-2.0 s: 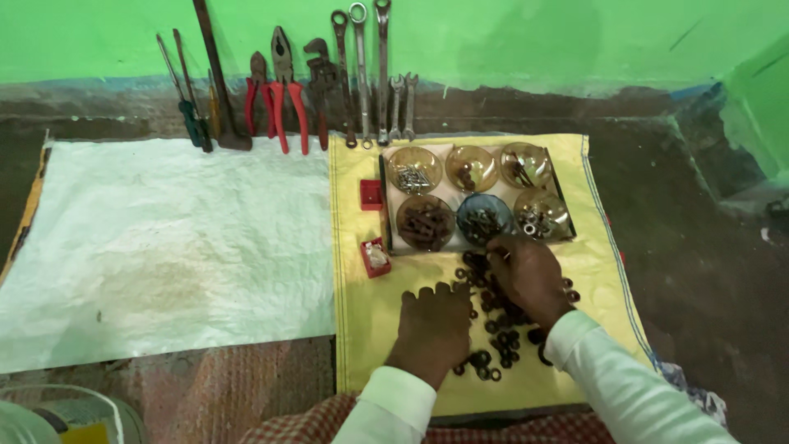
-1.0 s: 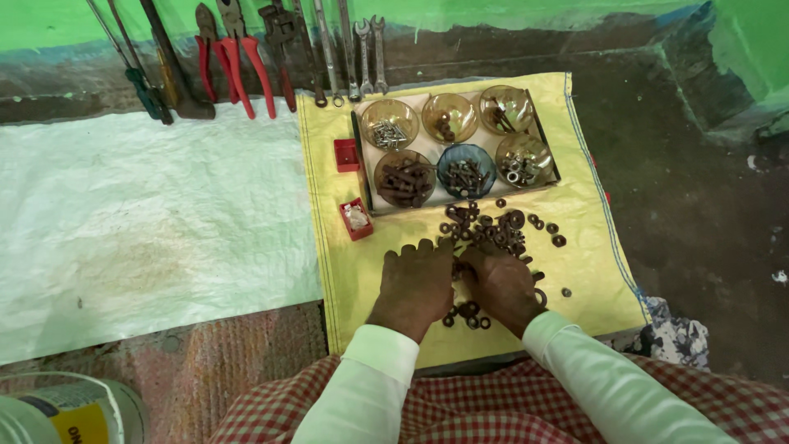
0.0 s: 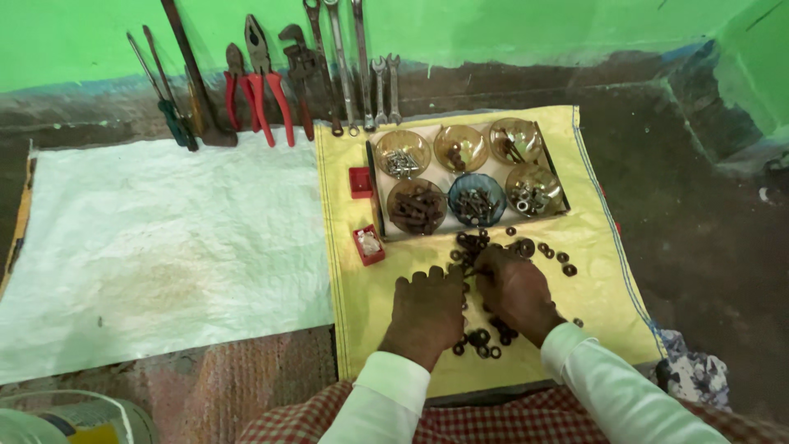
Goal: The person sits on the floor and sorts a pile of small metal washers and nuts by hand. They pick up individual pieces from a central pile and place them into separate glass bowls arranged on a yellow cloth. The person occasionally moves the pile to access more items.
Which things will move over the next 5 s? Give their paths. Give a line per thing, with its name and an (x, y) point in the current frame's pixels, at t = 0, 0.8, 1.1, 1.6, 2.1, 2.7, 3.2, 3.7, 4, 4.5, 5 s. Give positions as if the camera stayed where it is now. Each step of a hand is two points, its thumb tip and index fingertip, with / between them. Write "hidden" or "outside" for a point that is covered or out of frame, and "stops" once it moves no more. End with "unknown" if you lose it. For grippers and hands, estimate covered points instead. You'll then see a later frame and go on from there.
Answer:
small rusty nut: (478, 268) (470, 163) (459, 149) hidden hidden hidden hidden hidden hidden hidden hidden
small rusty nut: hidden hidden hidden hidden hidden hidden hidden hidden (471, 283) (472, 244) (482, 166)
right hand: (479, 278)/(479, 265) (466, 167)/(470, 156) (456, 158)/(463, 148) (471, 179)/(474, 171) (483, 270)/(482, 256) (474, 298)/(467, 281) (473, 294)/(469, 282) (470, 298)/(468, 281) (474, 294)/(469, 278) (476, 248)/(473, 236) (474, 172)/(476, 159)

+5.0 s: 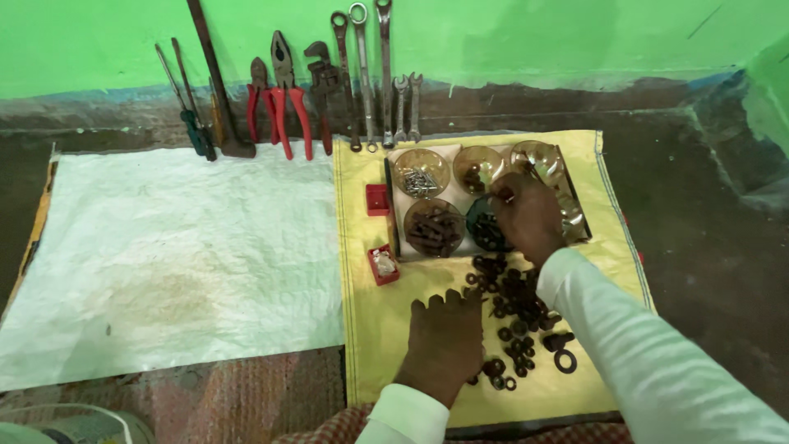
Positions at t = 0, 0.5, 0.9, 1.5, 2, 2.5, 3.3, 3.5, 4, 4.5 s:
small rusty nut: (502, 195) (488, 180) hidden hidden hidden hidden hidden hidden hidden hidden
small rusty nut: hidden hidden hidden hidden hidden hidden (499, 327) (501, 307) (504, 230) (489, 185)
left hand: (475, 342)/(471, 298) (471, 335)/(467, 303) (474, 336)/(467, 302) (474, 342)/(471, 312) (473, 347)/(471, 310) (472, 348)/(470, 312) (470, 348)/(468, 315) (474, 342)/(470, 312) (476, 342)/(469, 305) (470, 337)/(466, 306)
right hand: (493, 201)/(496, 188) (484, 187)/(487, 175) (497, 226)/(498, 216) (527, 318)/(526, 306) (511, 344)/(511, 331) (507, 339)/(499, 324) (496, 331)/(497, 319) (500, 319)/(500, 303) (497, 238)/(501, 216) (483, 193)/(490, 178)

